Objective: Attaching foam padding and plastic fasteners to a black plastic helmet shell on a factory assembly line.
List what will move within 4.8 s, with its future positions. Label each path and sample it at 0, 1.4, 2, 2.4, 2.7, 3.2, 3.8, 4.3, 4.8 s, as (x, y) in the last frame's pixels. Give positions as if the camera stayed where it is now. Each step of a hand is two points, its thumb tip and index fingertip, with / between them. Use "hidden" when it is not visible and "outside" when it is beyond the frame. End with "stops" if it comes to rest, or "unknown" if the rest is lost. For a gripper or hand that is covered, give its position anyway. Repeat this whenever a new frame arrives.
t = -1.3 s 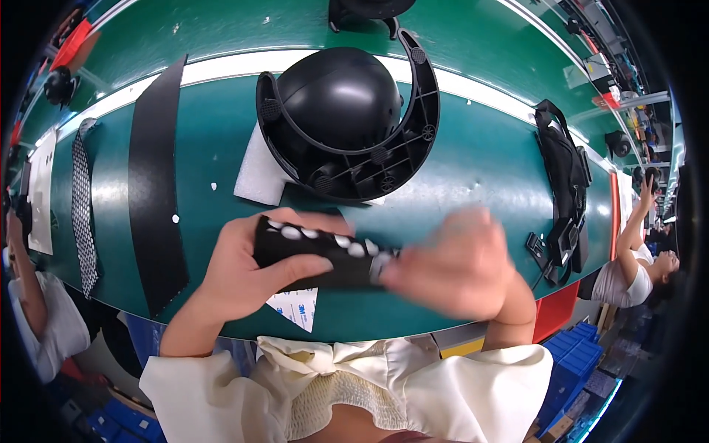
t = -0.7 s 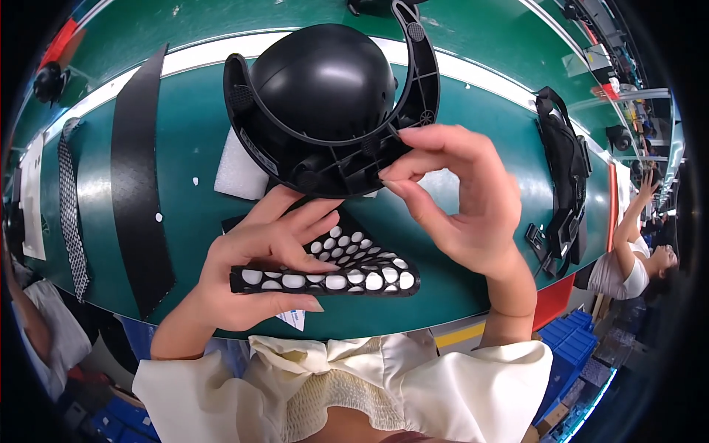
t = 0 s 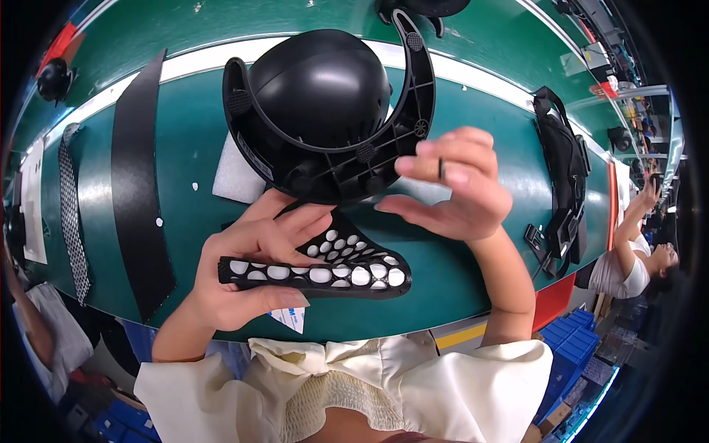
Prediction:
black plastic helmet shell: (327, 113) (351, 110) hidden outside outside (578, 43) stops
black adhesive foam pad sheet with white dots: (323, 272) (300, 255) (282, 264) (289, 254) (302, 237) (254, 219) (256, 197) (266, 200) (262, 199)
left hand: (303, 301)/(313, 266) (285, 274)/(275, 248) (263, 273)/(247, 244) (277, 270)/(266, 242) (294, 255)/(285, 229) (245, 212)/(231, 186) (238, 188)/(223, 158) (240, 194)/(235, 167) (233, 192)/(229, 162)
right hand: (393, 202)/(422, 164) (442, 154)/(440, 134) (397, 87)/(358, 90) outside (357, 18)/outside (294, 35)/(280, 49) (308, 32)/(302, 56) (323, 25)/(319, 55) (321, 27)/(315, 53)

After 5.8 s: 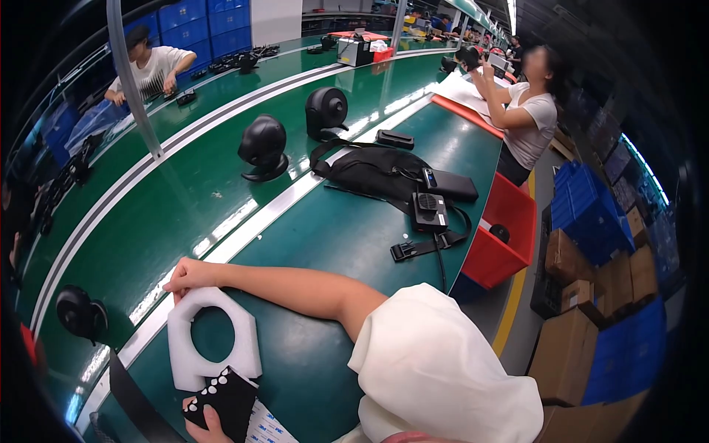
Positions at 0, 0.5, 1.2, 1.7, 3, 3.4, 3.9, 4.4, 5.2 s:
black adhesive foam pad sheet with white dots: (226, 402) (226, 403) (228, 409) (231, 407) (246, 402) (249, 401) (250, 401) (251, 403) (246, 396)
left hand: (208, 402)/(194, 393) (207, 404)/(194, 393) (210, 409)/(195, 400) (215, 409)/(201, 402) (245, 411)/(231, 400) (249, 411)/(234, 400) (250, 410)/(236, 399) (249, 410)/(235, 400) (244, 409)/(235, 397)

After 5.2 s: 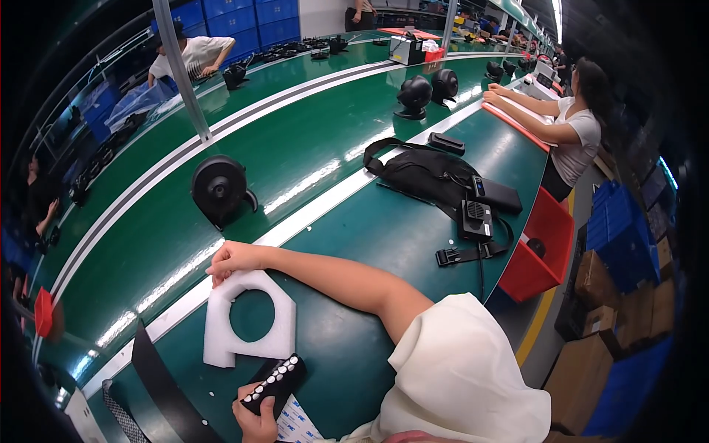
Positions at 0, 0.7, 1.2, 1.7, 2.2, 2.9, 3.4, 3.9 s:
black adhesive foam pad sheet with white dots: (275, 383) (281, 382) (287, 383) stops
left hand: (271, 395)/(263, 383) (289, 391)/(276, 377) (286, 397)/(275, 386) stops

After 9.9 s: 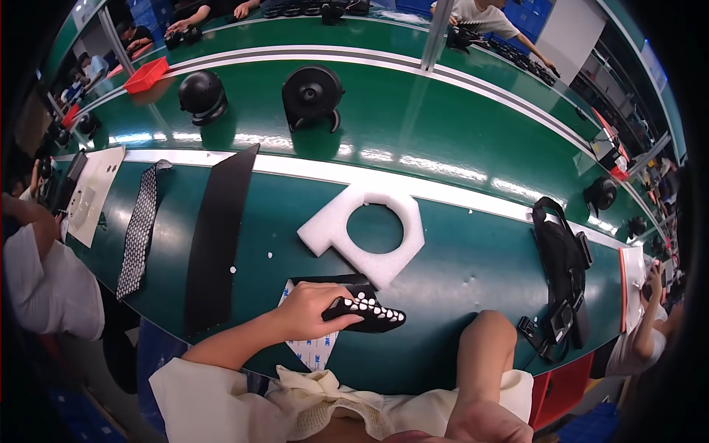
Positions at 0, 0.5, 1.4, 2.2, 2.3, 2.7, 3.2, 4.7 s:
black plastic helmet shell: (203, 95) (203, 95) (203, 95) (203, 95) (203, 95) (203, 95) (275, 97) (393, 215)
black adhesive foam pad sheet with white dots: (361, 311) (359, 310) (325, 300) (344, 296) (343, 296) (366, 309) (319, 299) (363, 309)
left hand: (358, 320)/(348, 304) (358, 320)/(349, 303) (324, 307)/(323, 294) (337, 298)/(334, 285) (335, 297)/(335, 283) (362, 324)/(354, 304) (367, 319)/(372, 304) (383, 323)/(371, 308)
right hand: outside outside outside outside (606, 391)/(603, 397) (327, 99)/(338, 71) (283, 104)/(255, 84) (410, 229)/(447, 182)

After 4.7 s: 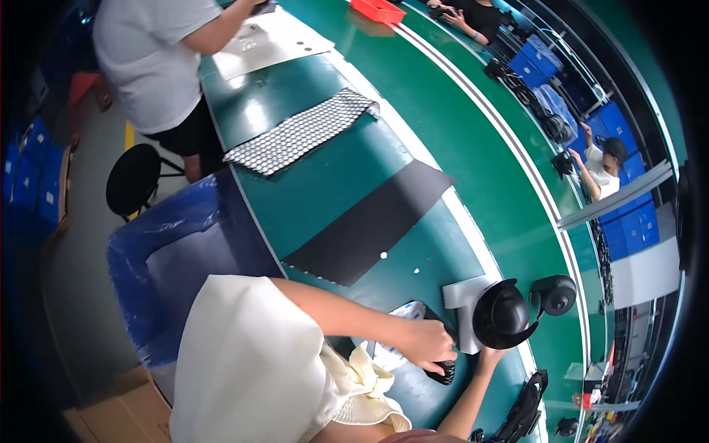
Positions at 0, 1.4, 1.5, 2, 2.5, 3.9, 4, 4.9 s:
black plastic helmet shell: (502, 315) (496, 302) (496, 301) (489, 307) (483, 314) (484, 290) (486, 295) (512, 322)
black adhesive foam pad sheet with white dots: (432, 352) (460, 288) (454, 271) (449, 297) (439, 313) (452, 352) (455, 351) (457, 359)
left hand: (438, 371)/(439, 356) (468, 267)/(470, 269) (458, 243)/(464, 252) (454, 276)/(458, 277) (450, 298)/(456, 292) (465, 338)/(474, 311) (465, 337)/(476, 309) (443, 354)/(451, 344)
right hand: (488, 325)/(526, 317) (483, 316)/(523, 311) (483, 317)/(524, 311) (476, 323)/(513, 317) (474, 329)/(513, 313) (468, 321)/(515, 305) (472, 324)/(516, 309) (462, 369)/(477, 360)

